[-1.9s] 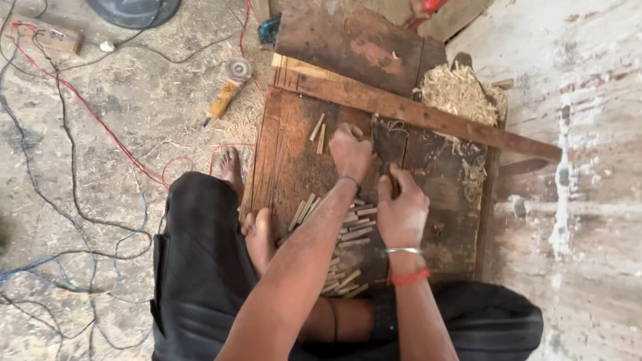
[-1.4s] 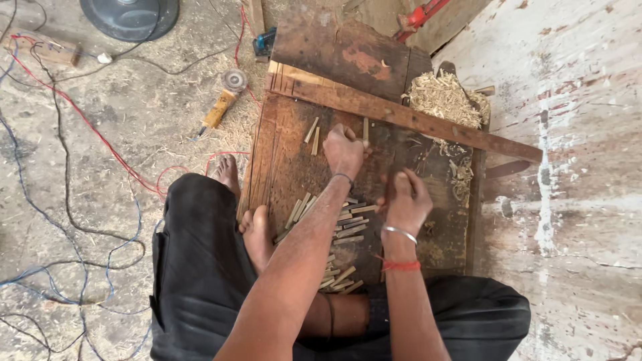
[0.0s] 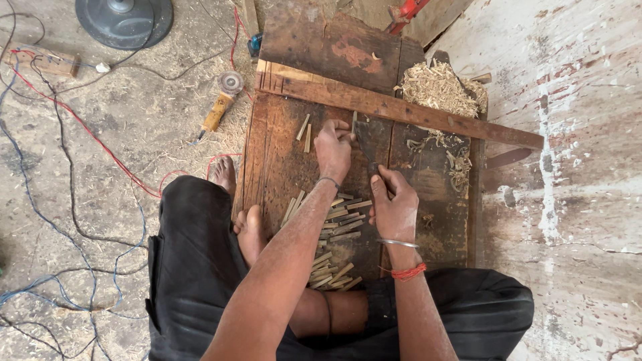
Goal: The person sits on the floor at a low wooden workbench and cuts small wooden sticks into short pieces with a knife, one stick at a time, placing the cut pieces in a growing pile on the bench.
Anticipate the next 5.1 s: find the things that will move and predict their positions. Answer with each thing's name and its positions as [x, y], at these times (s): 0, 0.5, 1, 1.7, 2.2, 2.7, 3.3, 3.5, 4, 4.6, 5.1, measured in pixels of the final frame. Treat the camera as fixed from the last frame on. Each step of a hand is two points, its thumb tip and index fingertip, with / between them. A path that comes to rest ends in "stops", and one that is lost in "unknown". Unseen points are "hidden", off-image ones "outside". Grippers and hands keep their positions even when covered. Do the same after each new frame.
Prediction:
wide-bladed chisel knife: [371, 168] [399, 180] [385, 183] [379, 189] [379, 181] [383, 175] [390, 173] [385, 175] [385, 186] [384, 182] [385, 165]
short wooden stick: [354, 124] [369, 135] [363, 134] stops
left hand: [350, 134]/[345, 126] [362, 147]/[359, 141] [352, 147]/[350, 142] [349, 155]/[345, 149] [350, 154]/[348, 149] [360, 154]/[353, 150] [362, 151]/[354, 147] [354, 151]/[349, 146] [355, 149]/[350, 144] [354, 151]/[350, 147] [360, 149]/[352, 147]
right hand: [375, 177]/[377, 167] [398, 195]/[403, 183] [385, 195]/[393, 183] [381, 202]/[387, 193] [381, 196]/[387, 188] [385, 191]/[390, 184] [386, 180]/[390, 175] [387, 187]/[392, 180] [386, 201]/[390, 195] [383, 190]/[388, 183] [382, 175]/[388, 168]

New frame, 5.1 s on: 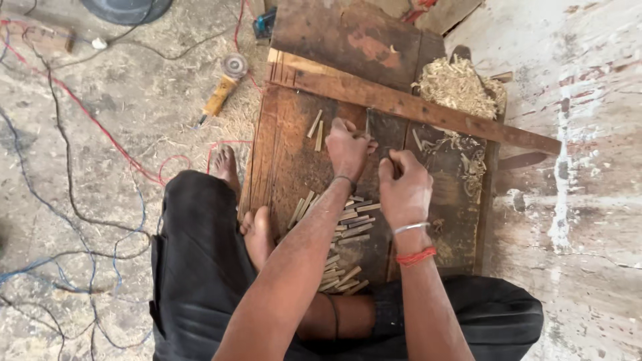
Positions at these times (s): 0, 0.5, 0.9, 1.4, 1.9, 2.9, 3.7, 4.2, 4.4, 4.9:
wide-bladed chisel knife: [390, 153] [386, 166] [386, 160] [393, 164] [384, 171] [383, 170] [388, 176] [381, 174] [380, 158] [388, 169]
left hand: [364, 133]/[355, 130] [361, 134]/[353, 130] [362, 134]/[355, 130] [364, 135]/[358, 129] [358, 138]/[365, 117] [355, 130]/[362, 133] [358, 141]/[362, 130] [353, 141]/[355, 130] [356, 139]/[362, 137] [360, 143]/[365, 137]
right hand: [386, 164]/[393, 157] [386, 174]/[392, 169] [384, 169]/[389, 164] [399, 168]/[396, 159] [387, 181]/[388, 173] [387, 182]/[385, 173] [390, 191]/[390, 182] [381, 189]/[386, 182] [377, 163]/[383, 154] [390, 181]/[392, 175]

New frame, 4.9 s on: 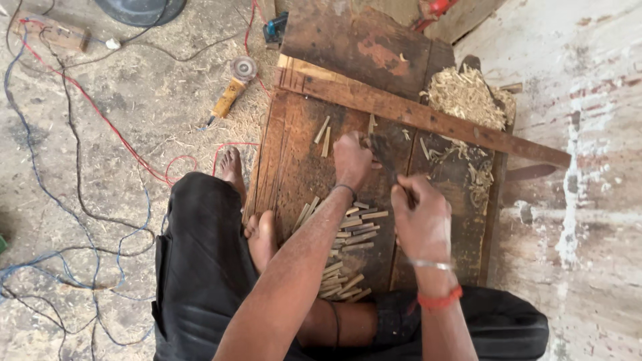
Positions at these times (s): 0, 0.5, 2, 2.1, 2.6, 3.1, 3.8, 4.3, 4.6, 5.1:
wide-bladed chisel knife: [393, 175] [390, 179] [390, 166] [391, 175] [392, 169] [392, 167] [389, 165] [390, 177] [387, 166] [397, 193]
left hand: [366, 149]/[371, 143] [364, 150]/[369, 144] [369, 147]/[375, 143] [368, 149]/[372, 145] [373, 148]/[373, 150] [375, 151]/[374, 142] [379, 147]/[376, 145] [372, 148]/[375, 143] [373, 145]/[375, 144] [372, 137]/[373, 137]
right hand: [396, 188]/[397, 182] [392, 193]/[398, 186] [390, 173]/[395, 166] [391, 188]/[392, 182] [394, 184]/[396, 179] [390, 172]/[395, 169] [390, 172]/[396, 169] [385, 181]/[391, 175] [387, 168]/[393, 162] [400, 211]/[401, 203]

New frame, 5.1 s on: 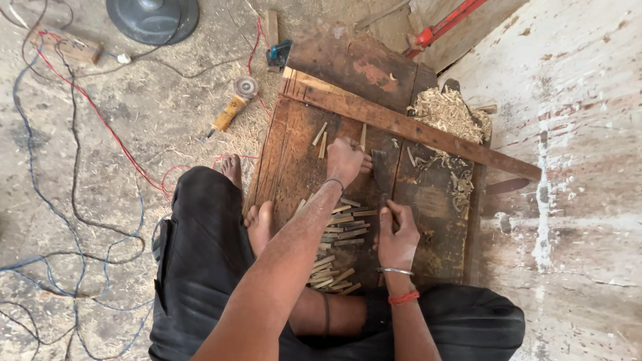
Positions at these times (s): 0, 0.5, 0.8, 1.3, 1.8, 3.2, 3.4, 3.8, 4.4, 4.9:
wide-bladed chisel knife: [383, 193] [388, 192] [387, 191] [387, 191] [387, 191] [386, 190] [386, 188] [386, 190] [381, 182] [382, 180]
short wooden stick: [363, 136] [352, 137] [316, 130] stops
short wooden stick: hidden hidden hidden hidden [357, 183] [361, 138] [361, 135] [362, 136] [366, 137] [368, 137]
left hand: [362, 145]/[362, 146] [343, 149]/[346, 146] [301, 128]/[293, 126] [343, 195]/[341, 190] [351, 187]/[349, 183] [361, 142]/[359, 142] [364, 135]/[360, 139] [360, 146]/[356, 138] [358, 148]/[356, 143] [358, 148]/[356, 143]
right hand: [387, 208]/[387, 203] [393, 201]/[392, 196] [393, 200]/[392, 195] [391, 201]/[392, 196] [390, 201]/[391, 196] [389, 202]/[390, 197] [388, 202]/[389, 197] [384, 207]/[390, 196] [379, 207]/[384, 189] [383, 198]/[388, 186]

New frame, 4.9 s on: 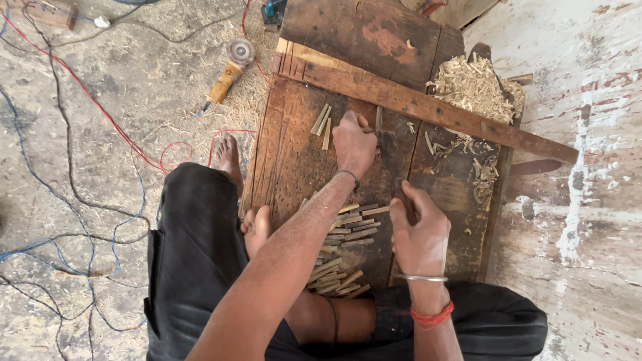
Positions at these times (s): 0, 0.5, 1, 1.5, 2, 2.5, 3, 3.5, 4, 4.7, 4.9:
wide-bladed chisel knife: [395, 178] [393, 178] [392, 169] [392, 179] [393, 165] [390, 174] [391, 159] [394, 160] [393, 170] [394, 157] [392, 155]
right hand: [396, 200]/[402, 184] [394, 197]/[404, 181] [391, 188]/[401, 176] [393, 194]/[397, 184] [391, 184]/[398, 177] [392, 185]/[402, 172] [387, 167]/[396, 156] [392, 167]/[401, 157] [390, 179]/[398, 169] [391, 168]/[397, 161] [388, 161]/[395, 154]

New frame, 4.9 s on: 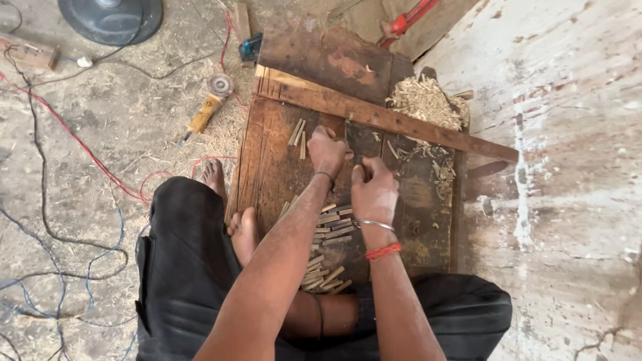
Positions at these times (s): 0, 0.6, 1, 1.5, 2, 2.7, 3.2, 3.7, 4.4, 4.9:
wide-bladed chisel knife: [362, 160] [360, 162] [368, 165] [365, 173] [365, 173] [367, 177] [362, 179] [362, 172] [359, 160] [365, 175]
left hand: [341, 142]/[336, 136] [339, 141]/[335, 136] [341, 140]/[337, 135] [343, 140]/[345, 135] [342, 140]/[339, 132] [335, 142]/[328, 132] stops
right hand: [359, 165]/[365, 160] [357, 167]/[362, 163] [372, 169]/[371, 165] [365, 181]/[367, 176] [366, 181]/[366, 174] [366, 188]/[371, 178] [361, 193]/[366, 185] [362, 188]/[366, 181] [358, 171]/[363, 167] [366, 185]/[370, 178]

